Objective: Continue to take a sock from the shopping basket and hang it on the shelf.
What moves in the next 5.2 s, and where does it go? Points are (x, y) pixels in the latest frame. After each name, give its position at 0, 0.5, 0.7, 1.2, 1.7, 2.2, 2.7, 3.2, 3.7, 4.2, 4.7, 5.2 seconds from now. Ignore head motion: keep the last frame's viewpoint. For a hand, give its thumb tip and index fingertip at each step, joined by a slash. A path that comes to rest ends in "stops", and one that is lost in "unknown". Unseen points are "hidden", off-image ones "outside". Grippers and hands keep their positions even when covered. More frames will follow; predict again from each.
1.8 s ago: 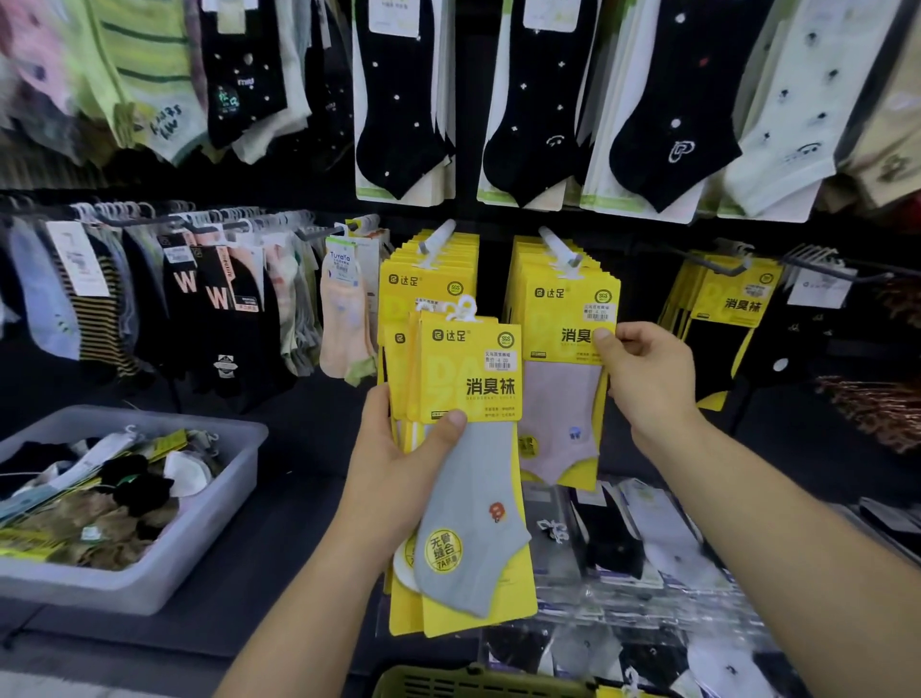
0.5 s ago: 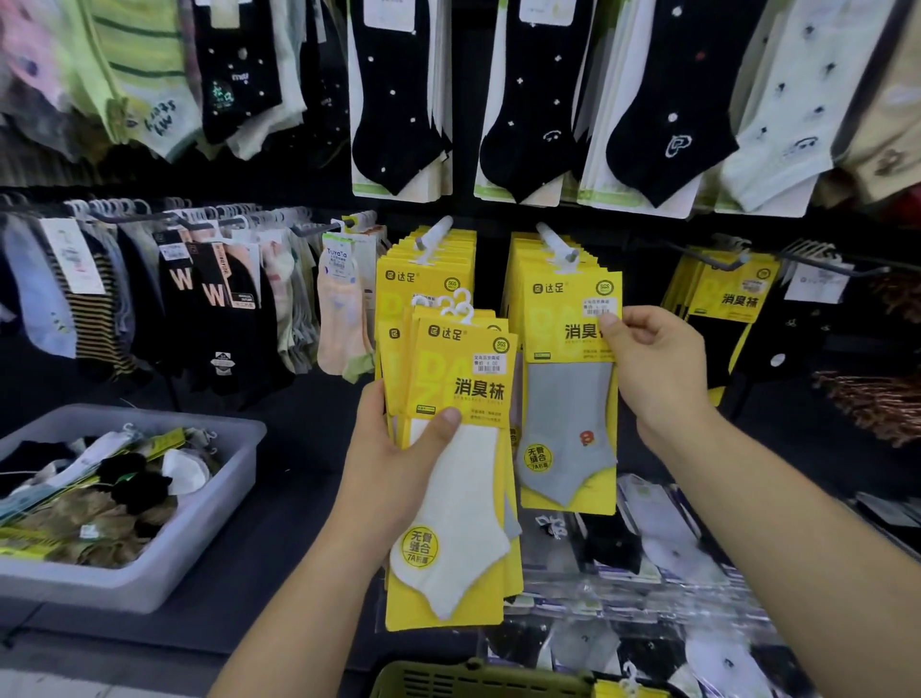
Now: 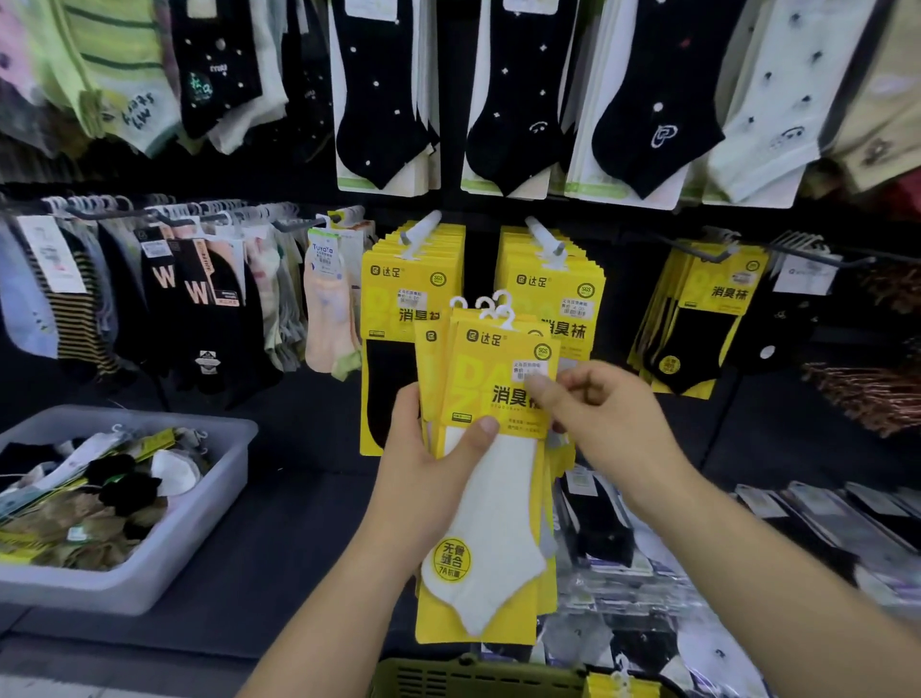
plain white sock pack: (486, 482) (597, 494) (628, 490) (714, 395) (699, 379) (714, 319) (714, 319) (714, 319) (714, 319) hidden hidden hidden
gray sock pack with red emblem: hidden hidden hidden (595, 482) (603, 475) (610, 471) (636, 480) (639, 483) (686, 386) (684, 354) (706, 315) (706, 315)
cream sock pack: hidden hidden hidden hidden hidden hidden (563, 526) (567, 526) (572, 453) (581, 454) (621, 466) (706, 415)
left hand: (496, 413)/(460, 386) (566, 417)/(540, 386) (582, 422)/(559, 389) (578, 426)/(566, 402) (583, 420)/(574, 394) (589, 414)/(575, 385) (590, 425)/(574, 397) (596, 432)/(584, 403) (562, 414)/(553, 386) (569, 414)/(560, 384) (586, 405)/(580, 379) (555, 401)/(558, 379)
right hand: (530, 375)/(548, 396) (627, 399)/(633, 409) (657, 403)/(661, 414) (764, 317)/(763, 318) (733, 316)/(733, 314) (639, 374)/(643, 399) (666, 364)/(677, 361) (662, 327)/(663, 344) (743, 242)/(737, 268) (757, 263)/(749, 270) (651, 353)/(642, 379) (763, 325)/(742, 326)

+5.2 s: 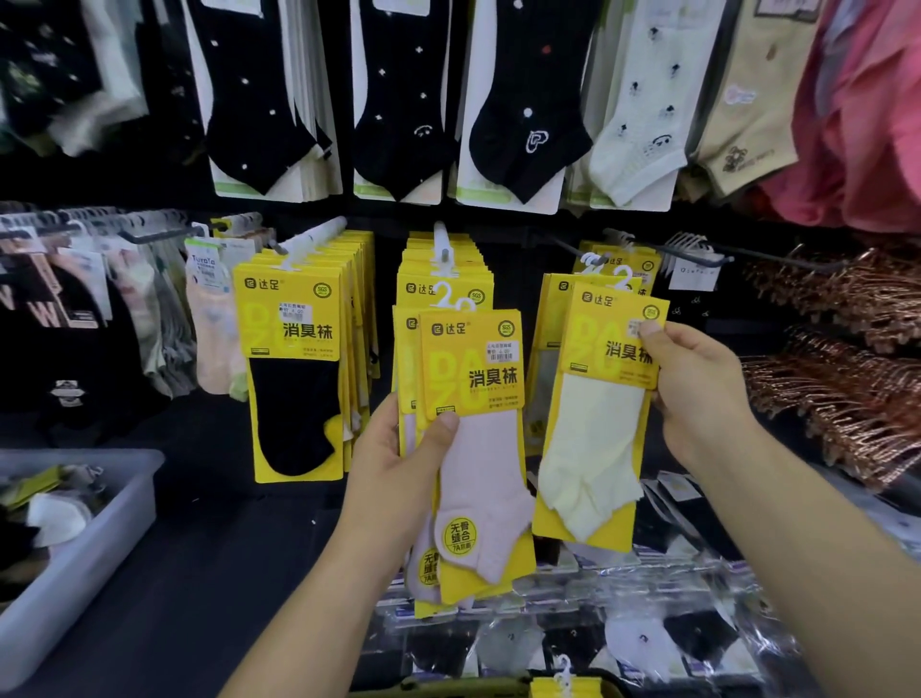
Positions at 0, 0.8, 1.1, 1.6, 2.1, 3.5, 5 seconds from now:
cream sock pack: (599, 414) (568, 359) (578, 293) (578, 293) hidden hidden hidden
pale pink sock pack: (479, 453) (482, 456) (502, 469) (529, 459) (566, 386) (545, 301) hidden
lavender sock pack: (426, 564) (424, 571) (430, 582) (449, 590) (453, 483) (555, 407) hidden
lavender sock pack: hidden hidden hidden hidden (410, 383) (453, 451) (600, 375)
left hand: (447, 412)/(450, 390) (451, 414)/(456, 393) (479, 430)/(481, 407) (483, 437)/(492, 417) (444, 420)/(453, 397) (450, 426)/(460, 412) (556, 384)/(554, 371)
right hand: (644, 324)/(626, 327) (621, 325)/(638, 336) (543, 329)/(546, 316) (570, 307)/(563, 318) (614, 246)/(606, 253) (605, 278)/(614, 275) (620, 238)/(616, 250)

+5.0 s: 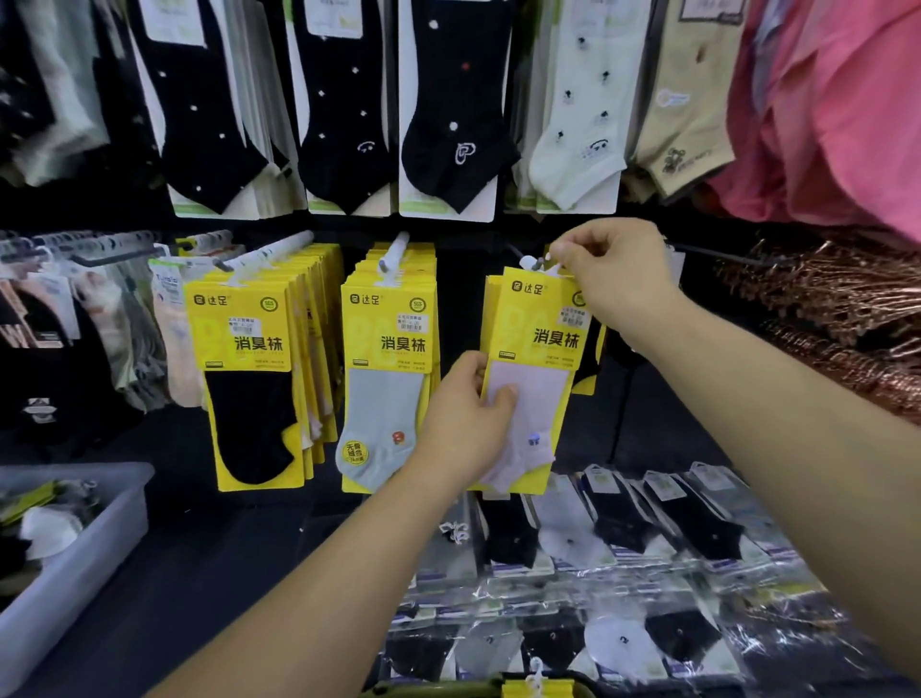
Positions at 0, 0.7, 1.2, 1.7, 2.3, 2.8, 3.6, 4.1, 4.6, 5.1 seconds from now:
lavender sock pack: (530, 377) (527, 358) (511, 342) (508, 329) (503, 438) stops
left hand: (503, 388)/(502, 374) (524, 322)/(477, 311) (504, 292)/(504, 292) (503, 302)/(457, 296) outside outside outside outside outside outside
right hand: (555, 242)/(549, 254) (535, 367)/(548, 308) (517, 341)/(530, 292) (522, 338)/(534, 298) outside outside outside outside outside outside/(531, 690)

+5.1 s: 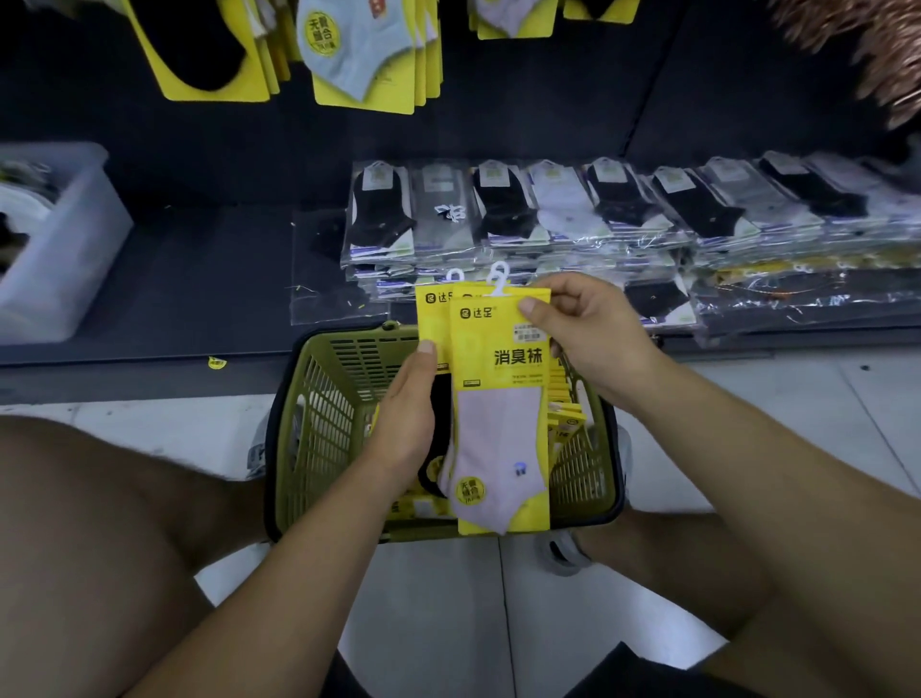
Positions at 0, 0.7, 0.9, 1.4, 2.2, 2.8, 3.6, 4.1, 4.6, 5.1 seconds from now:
bunch of yellow-carded sock packs: (435, 389) (423, 415) (423, 415) (419, 408) (448, 433) (425, 425) (427, 409) (426, 403) (435, 431) (413, 430)
lavender sock packs with blue emblem: (498, 414) (450, 438) (450, 440) (446, 431) (446, 518) (406, 502) (403, 487) (396, 484) (421, 502) (392, 499)
cream sock packs with green emblem: hidden (525, 453) (523, 456) (534, 435) (509, 449) (455, 442) (453, 425) (444, 425) hidden hidden
white sock pack with butterfly: hidden hidden hidden hidden hidden (537, 434) (548, 391) (524, 415) (487, 447) (455, 444)
left hand: (436, 347)/(467, 349) (431, 389)/(426, 375) (435, 390)/(430, 376) (431, 383)/(425, 369) (483, 384)/(461, 373) (441, 393)/(418, 373) (443, 374)/(417, 354) (442, 368)/(422, 343) (476, 395)/(446, 365) (442, 393)/(409, 366)
right hand: (523, 303)/(526, 291) (542, 430)/(568, 411) (542, 438)/(570, 421) (549, 407)/(560, 398) (505, 333)/(499, 333) (552, 419)/(555, 400) (560, 278)/(550, 303) (531, 296)/(518, 320) (504, 321)/(512, 342) (552, 404)/(556, 382)

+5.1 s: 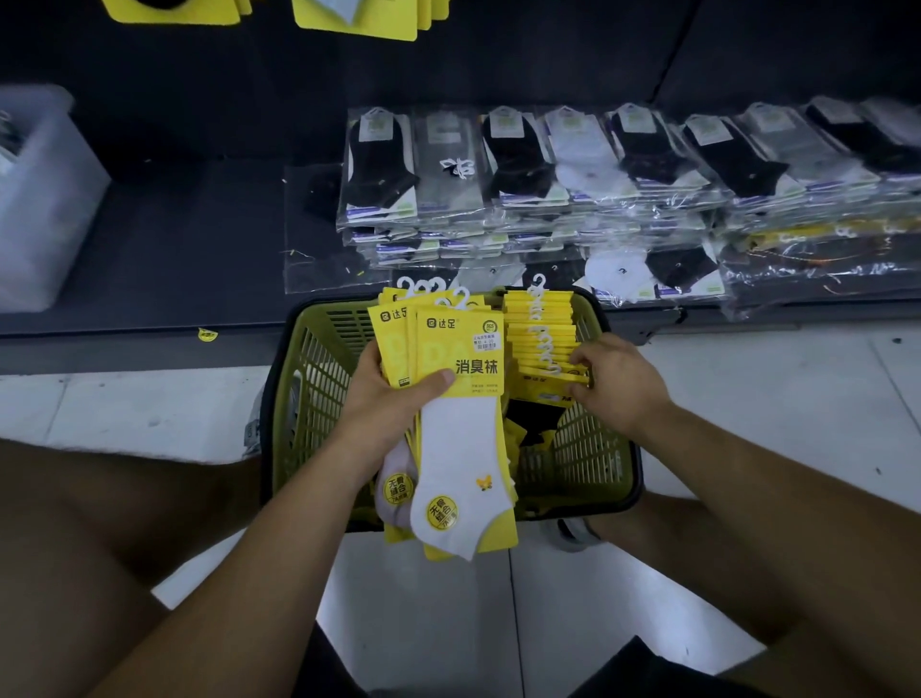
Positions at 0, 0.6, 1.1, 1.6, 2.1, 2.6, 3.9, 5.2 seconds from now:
bunch of yellow-carded sock packs: (417, 417) (413, 418) (407, 398) (434, 373) (407, 224) outside outside outside
lavender sock packs with blue emblem: (396, 486) (395, 487) (392, 475) (437, 457) (412, 332) (334, 79) (329, 2) (362, 57)
white sock pack with butterfly: (463, 429) (461, 429) (452, 409) (463, 411) hidden hidden hidden hidden
black sock pack: (541, 410) (544, 407) (598, 351) (542, 401) (533, 258) outside outside hidden
left hand: (450, 374)/(413, 343) (444, 377)/(413, 349) (436, 366)/(401, 334) (473, 320)/(424, 291) (447, 120)/(395, 87) outside outside outside
right hand: (568, 383)/(572, 360) (568, 393)/(576, 381) (618, 248)/(605, 250) (520, 252)/(520, 264) (551, 58)/(551, 87) outside outside outside

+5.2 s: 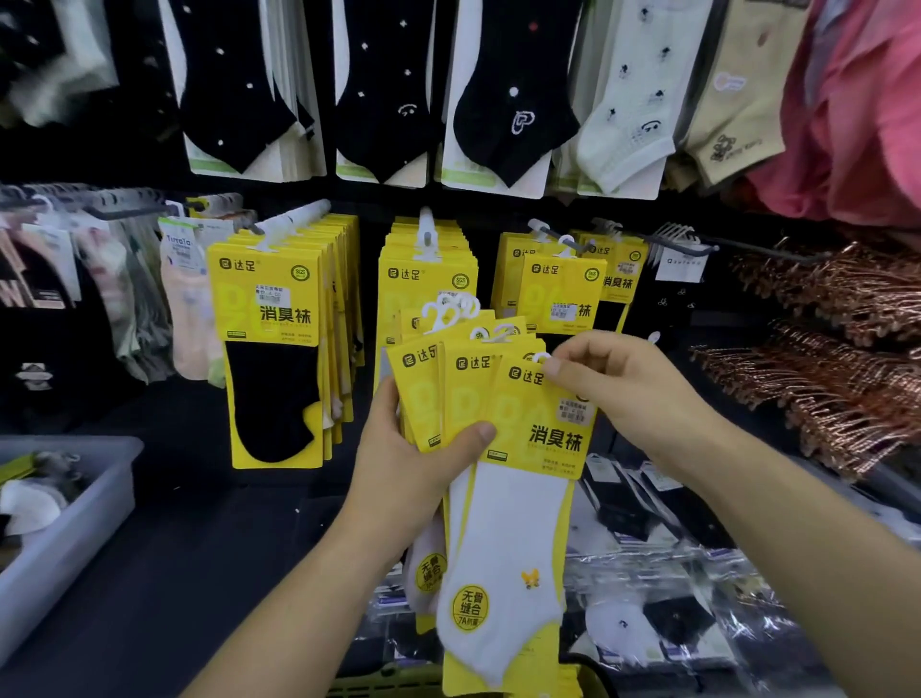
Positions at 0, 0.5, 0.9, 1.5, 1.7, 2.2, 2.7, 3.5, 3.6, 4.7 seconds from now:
bunch of yellow-carded sock packs: (439, 461) (424, 448) (411, 441) (414, 447) (420, 453) (415, 452) (402, 447) (416, 447) (417, 452) (424, 458)
lavender sock packs with blue emblem: (424, 564) (409, 553) (395, 544) (406, 550) (412, 556) (410, 551) (393, 546) (409, 555) (409, 562) (388, 556)
white sock pack with butterfly: hidden hidden hidden hidden hidden (478, 473) (467, 472) (486, 479) (489, 487) (558, 403)
white sock pack with butterfly: (521, 511) (552, 422) (552, 334) (557, 294) (557, 294) (557, 294) hidden hidden hidden hidden
white sock pack with butterfly: hidden (471, 483) (469, 468) (479, 474) (486, 481) (556, 424) (574, 364) (566, 304) stops
left hand: (490, 433)/(443, 376) (472, 418)/(434, 366) (462, 406)/(419, 356) (473, 406)/(427, 360) (481, 414)/(433, 361) (460, 405)/(429, 365) (446, 401)/(415, 361) (475, 400)/(428, 361) (477, 417)/(429, 367) (449, 408)/(421, 362)
right hand: (540, 362)/(545, 377) (588, 280)/(582, 292) (582, 234)/(579, 247) (571, 298)/(573, 318) (502, 373)/(510, 384) (594, 339)/(578, 347) (615, 280)/(599, 300) (492, 361)/(513, 362) (505, 365)/(532, 378) (593, 264)/(590, 268)

